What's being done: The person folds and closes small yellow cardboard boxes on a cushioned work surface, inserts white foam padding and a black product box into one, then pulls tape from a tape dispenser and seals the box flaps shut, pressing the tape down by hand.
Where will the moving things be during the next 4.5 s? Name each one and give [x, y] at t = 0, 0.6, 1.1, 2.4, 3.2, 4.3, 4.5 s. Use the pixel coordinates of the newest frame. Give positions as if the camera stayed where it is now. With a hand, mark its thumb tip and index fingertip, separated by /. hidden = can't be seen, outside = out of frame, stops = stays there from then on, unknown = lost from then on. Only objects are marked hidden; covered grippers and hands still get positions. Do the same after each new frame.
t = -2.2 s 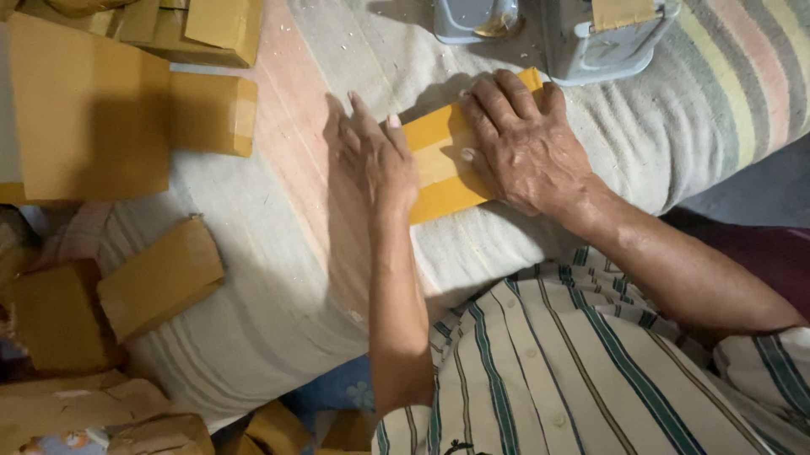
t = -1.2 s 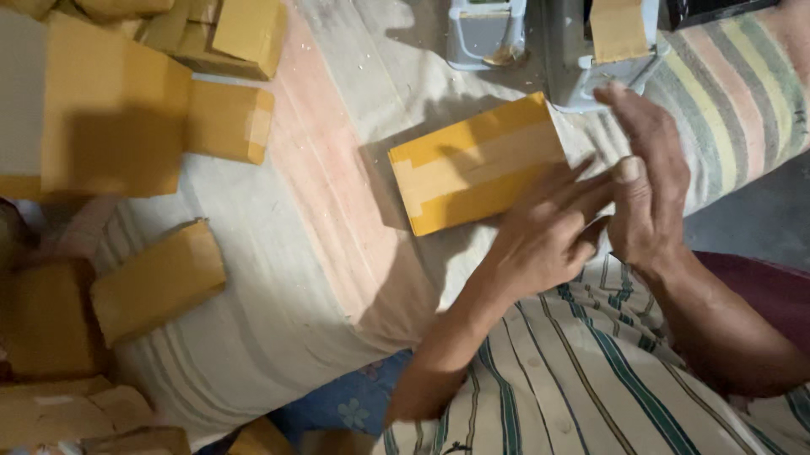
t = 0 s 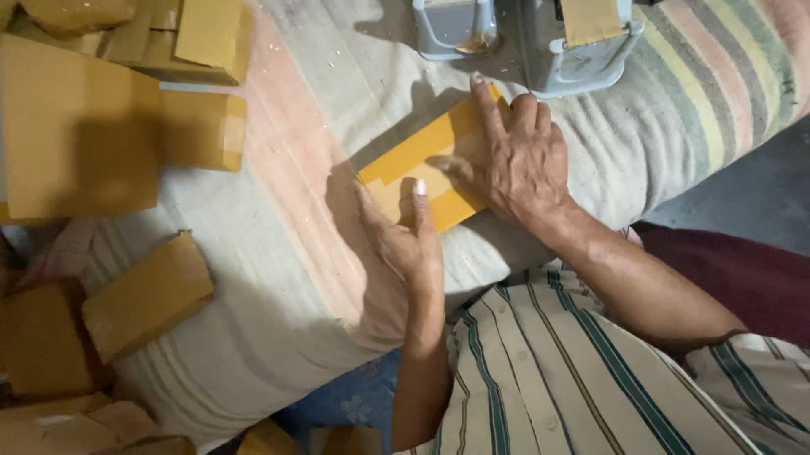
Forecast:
taped yellow cardboard box: [440, 164] [439, 159] [437, 155] [459, 153] [457, 155] [399, 133] [400, 129]
left hand: [421, 186]/[355, 183] [425, 192]/[350, 192] [408, 190]/[354, 187] [383, 167]/[365, 146] [374, 166]/[361, 146] [315, 256]/[336, 171] [310, 274]/[323, 200]
right hand: [447, 168]/[484, 75] [445, 191]/[531, 85] [470, 151]/[535, 78] [386, 164]/[397, 100] [362, 194]/[362, 135] [499, 164]/[467, 97] [478, 204]/[452, 132]

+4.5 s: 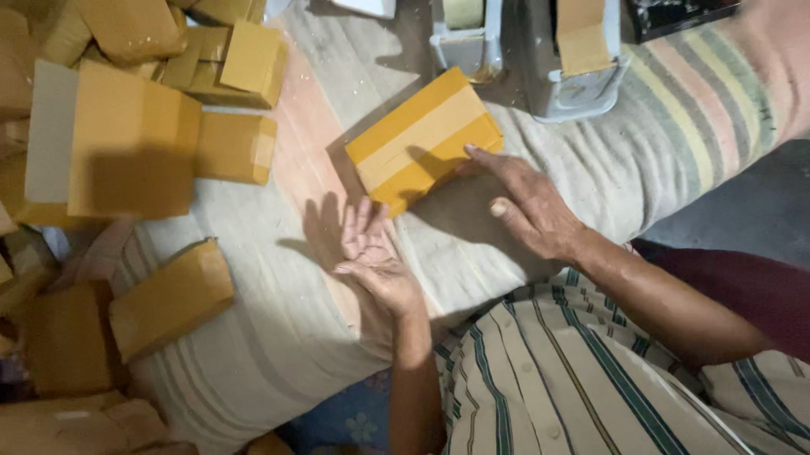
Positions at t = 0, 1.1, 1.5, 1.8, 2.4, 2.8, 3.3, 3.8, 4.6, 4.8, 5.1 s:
taped yellow cardboard box: [424, 142] [467, 171] [475, 161] [454, 171] [456, 162] [446, 162] [445, 172] [458, 162] [467, 171] outside outside
left hand: [336, 268]/[351, 204] [360, 242]/[372, 176] [364, 232]/[374, 170] [410, 172]/[380, 149] [455, 114]/[433, 127] [404, 149]/[373, 139] [406, 160]/[371, 165] [379, 164]/[377, 166] [371, 186]/[377, 164] [375, 184]/[390, 168] [379, 182]/[388, 164]
right hand: [491, 205]/[469, 146] [410, 202]/[404, 145] [399, 180]/[393, 132] [461, 141]/[464, 93] [476, 131]/[474, 88] [475, 130]/[472, 89] [466, 144]/[470, 92] [401, 159]/[400, 121] [534, 238]/[499, 155] outside unknown

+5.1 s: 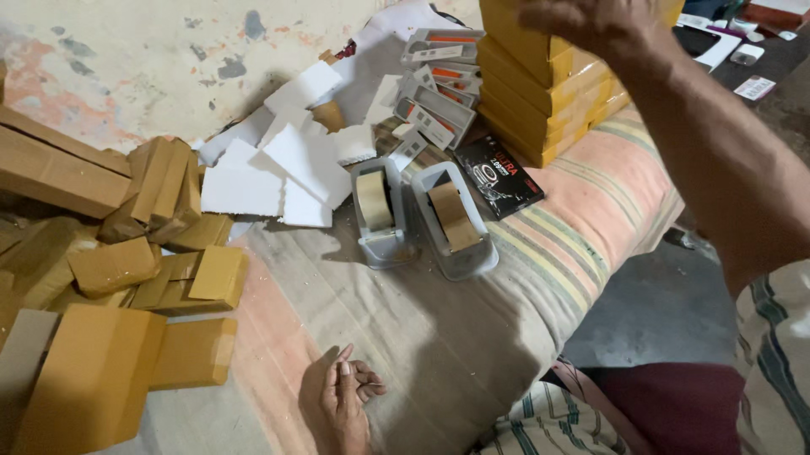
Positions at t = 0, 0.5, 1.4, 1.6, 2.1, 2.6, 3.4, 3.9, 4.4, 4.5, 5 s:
taped yellow cardboard box: [465, 114] [525, 37] hidden hidden hidden hidden hidden hidden hidden hidden hidden
yellow cardboard box with open flaps: [86, 377] [86, 377] [86, 377] [86, 377] [78, 356] [267, 357] [414, 363] [411, 359] [419, 361] [414, 358] [398, 361]
small flat brown taped box: [195, 353] [195, 353] [195, 353] [195, 353] [195, 353] [239, 344] [312, 330] [335, 277] [307, 283] [204, 288] [118, 334]
left hand: [343, 365]/[350, 347] [345, 360]/[351, 344] [331, 357]/[339, 341] [316, 355]/[318, 341] [57, 386]/[43, 389] outside/[245, 446] [261, 382]/[287, 356] [313, 268]/[310, 276] [290, 283]/[262, 271] [185, 302]/[180, 299] [310, 391]/[333, 366]

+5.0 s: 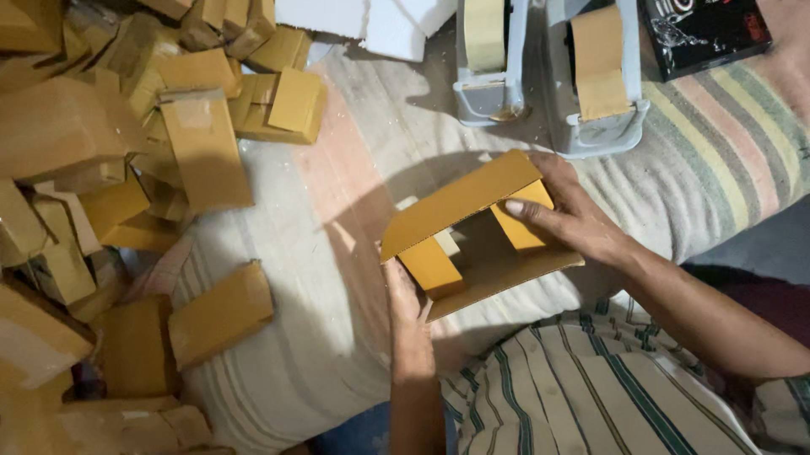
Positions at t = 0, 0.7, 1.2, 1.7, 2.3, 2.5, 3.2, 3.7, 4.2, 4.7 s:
left hand: [381, 250]/[406, 229] [391, 241]/[396, 209] [441, 239]/[395, 212] [416, 270]/[387, 212] [432, 240]/[393, 212] [444, 245]/[416, 225] [414, 280]/[421, 255] [414, 241]/[422, 201] [446, 248]/[411, 207] [391, 260]/[381, 202]
right hand: [512, 206]/[513, 159] [528, 213]/[535, 156] [514, 210]/[529, 145] [539, 202]/[523, 171] [523, 205]/[518, 164] [514, 207]/[529, 149] [551, 247]/[521, 226] [517, 220]/[494, 198] [496, 247]/[498, 209] [527, 198]/[526, 191]

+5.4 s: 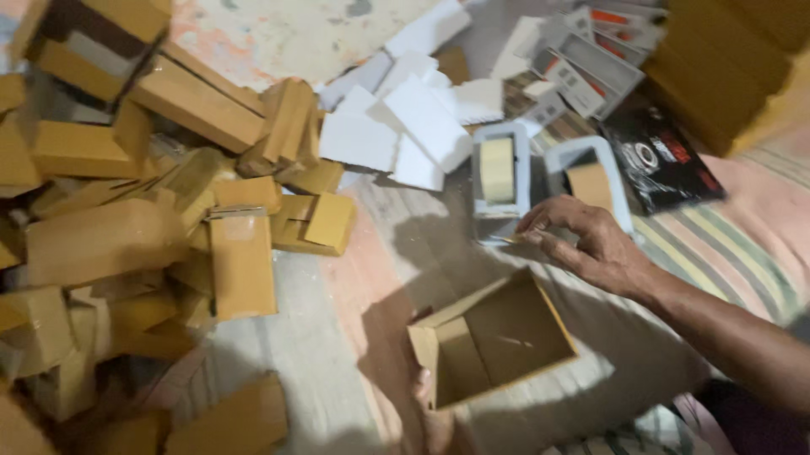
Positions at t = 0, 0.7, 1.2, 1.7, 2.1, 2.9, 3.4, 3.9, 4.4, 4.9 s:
yellow cardboard box with open flaps: [491, 339] [455, 318] [467, 329] [490, 346] [476, 353] [480, 354] [477, 353] [496, 340] [500, 342] [494, 332]
white foam sheet: [357, 140] [342, 134] [329, 85] [565, 319] [488, 344] [483, 340] [471, 351] [509, 329] [514, 331] [503, 326]
left hand: [404, 364]/[400, 318] [384, 338]/[391, 297] [397, 358]/[401, 309] [416, 375]/[415, 319] [417, 382]/[392, 337] [493, 396]/[449, 296] [484, 399]/[451, 313] [482, 339]/[505, 297] [519, 345]/[522, 343] [506, 336]/[505, 335]
right hand: [541, 241]/[530, 236] [340, 168]/[323, 102] [358, 128]/[334, 54] [612, 364]/[529, 308] [528, 391]/[457, 342] [541, 357]/[518, 297] [517, 384]/[485, 284] [570, 331]/[549, 298] [576, 331]/[559, 300] [571, 317]/[553, 292]

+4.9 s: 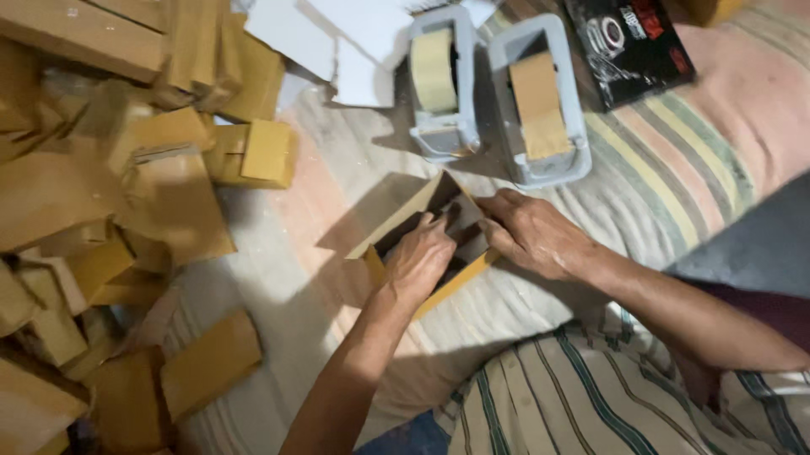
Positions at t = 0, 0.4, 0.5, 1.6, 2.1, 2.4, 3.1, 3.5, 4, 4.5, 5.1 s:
yellow cardboard box with open flaps: [425, 246] [422, 264] [416, 272] [425, 261] [426, 263] [428, 262] [448, 247] [455, 242] [452, 252] [457, 250] [464, 249]
white foam sheet: [445, 238] [439, 241] [430, 252] [438, 269] [435, 265] [436, 265] [451, 241] [451, 241] [451, 241] hidden hidden
black ULTRA product box: [626, 45] [626, 45] [626, 45] [626, 45] [626, 45] [626, 45] [611, 42] [629, 82] [549, 211] [452, 251] [478, 223]
left hand: [443, 248]/[444, 247] [423, 278]/[415, 270] [412, 290]/[401, 284] [374, 295]/[363, 267] [370, 302]/[368, 275] [375, 301]/[369, 274] [378, 275]/[380, 243] [377, 275]/[384, 240] [390, 269]/[388, 230] [392, 271]/[377, 238] [502, 264]/[511, 201]
right hand: [491, 227]/[480, 202] [483, 247]/[446, 209] [467, 269]/[431, 240] [451, 273]/[407, 269] [457, 271]/[413, 272] [457, 267]/[406, 269] [584, 110]/[659, 24] [642, 142]/[691, 79] [621, 292]/[555, 219] [462, 259]/[421, 192] [534, 235]/[528, 194]

